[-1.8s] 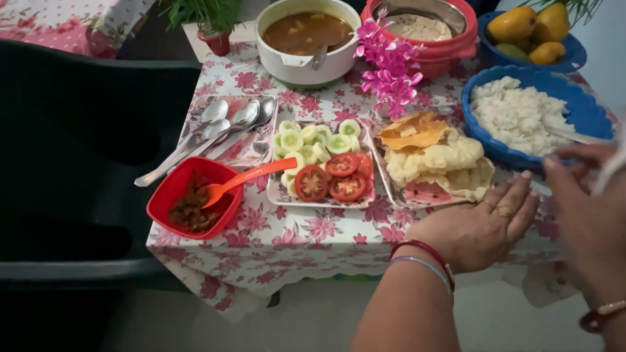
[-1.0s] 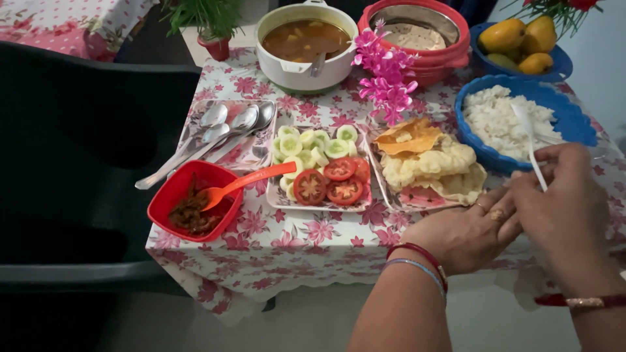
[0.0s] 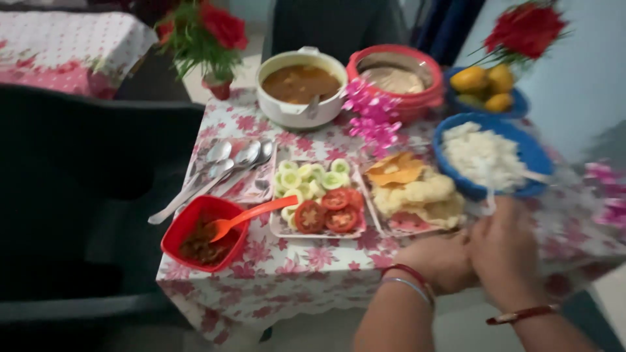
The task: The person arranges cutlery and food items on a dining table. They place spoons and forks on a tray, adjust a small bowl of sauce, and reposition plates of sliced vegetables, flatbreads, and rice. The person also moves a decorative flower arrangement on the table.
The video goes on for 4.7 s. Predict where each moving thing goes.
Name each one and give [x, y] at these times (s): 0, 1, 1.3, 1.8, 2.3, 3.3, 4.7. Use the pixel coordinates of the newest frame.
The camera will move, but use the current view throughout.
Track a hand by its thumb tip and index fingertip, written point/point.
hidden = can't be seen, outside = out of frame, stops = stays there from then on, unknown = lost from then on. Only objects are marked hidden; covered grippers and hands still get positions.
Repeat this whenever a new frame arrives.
white plastic spoon: [489, 186] outside hidden outside [333, 77] [275, 161] [263, 174]

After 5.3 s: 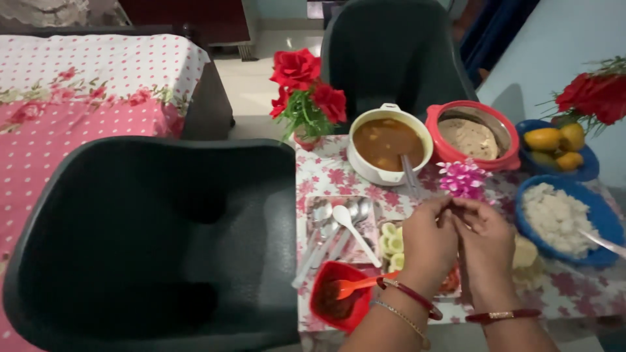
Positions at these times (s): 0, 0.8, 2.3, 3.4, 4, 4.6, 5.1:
tray of papad crackers: [523, 254] [523, 254] [523, 254] [516, 260] [512, 263] [518, 264] [554, 253]
pink artificial flower arrangement: [463, 181] [463, 181] [471, 194] [502, 199] stops
left hand: [447, 210]/[447, 196] [515, 224]/[510, 203] [478, 225]/[464, 192] [503, 304]/[497, 262] [510, 316]/[496, 269] [522, 298]/[510, 270] [521, 280]/[487, 259]
right hand: [452, 216]/[455, 201] [511, 222]/[514, 203] [468, 219]/[489, 181] [545, 278]/[556, 273] [535, 281]/[532, 269] [535, 286]/[527, 276] [578, 279]/[574, 263]

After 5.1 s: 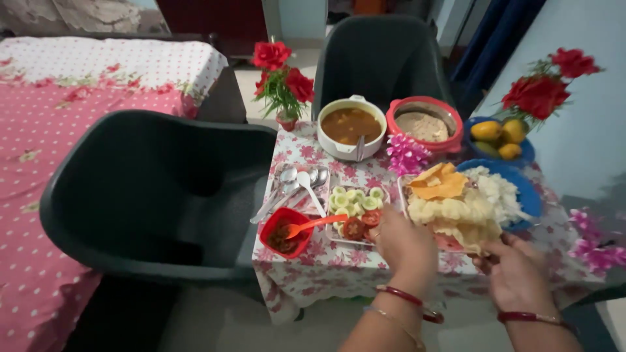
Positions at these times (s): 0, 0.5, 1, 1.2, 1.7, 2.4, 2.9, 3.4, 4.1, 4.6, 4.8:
tray of papad crackers: [450, 208] [498, 194] [540, 164] [550, 168] [541, 178] [512, 202] [509, 191] [495, 186] [511, 202] [490, 196] [487, 192]
blue bowl of rice: [504, 195] [504, 195] [504, 195] [476, 170] [477, 196] [469, 225] [474, 235] [466, 240] [455, 246] stops
left hand: [418, 227]/[396, 211] [454, 210]/[453, 193] [483, 179]/[483, 165] [482, 176]/[495, 178] [499, 220]/[451, 214] [460, 250]/[427, 232] [448, 284]/[421, 261] unknown
right hand: [487, 243]/[488, 230] [544, 216]/[541, 216] [598, 205]/[585, 193] [609, 215]/[602, 206] [599, 223]/[590, 213] [557, 229]/[546, 219] [555, 212]/[539, 203] [535, 203]/[524, 193] [548, 229]/[534, 220] [524, 225]/[522, 214] [525, 230]/[520, 225]

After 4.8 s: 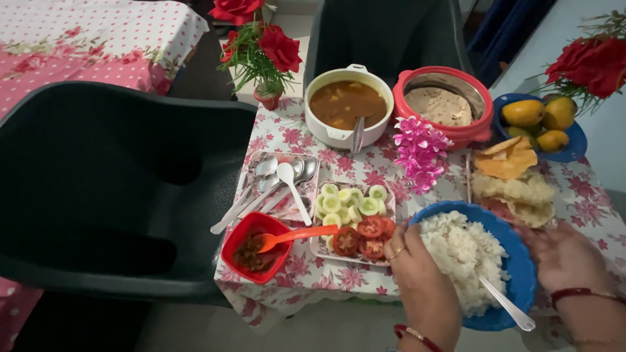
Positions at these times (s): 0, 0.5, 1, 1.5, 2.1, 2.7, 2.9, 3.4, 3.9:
blue bowl of rice: [471, 264] [473, 253] [462, 231] stops
left hand: [423, 261]/[413, 223] [427, 250]/[414, 208] [431, 271]/[434, 242] [385, 253]/[379, 263] [359, 262]/[357, 262] [342, 246]/[340, 252] [344, 248]/[344, 255] [350, 250]/[340, 251] [344, 262]/[331, 251]
right hand: [553, 229]/[547, 221] [530, 256]/[526, 250] [523, 238]/[516, 238] [409, 252]/[421, 250] [378, 256]/[394, 262] [394, 245]/[389, 250] [404, 243]/[395, 248] [393, 253]/[394, 244] [395, 270]/[394, 255]

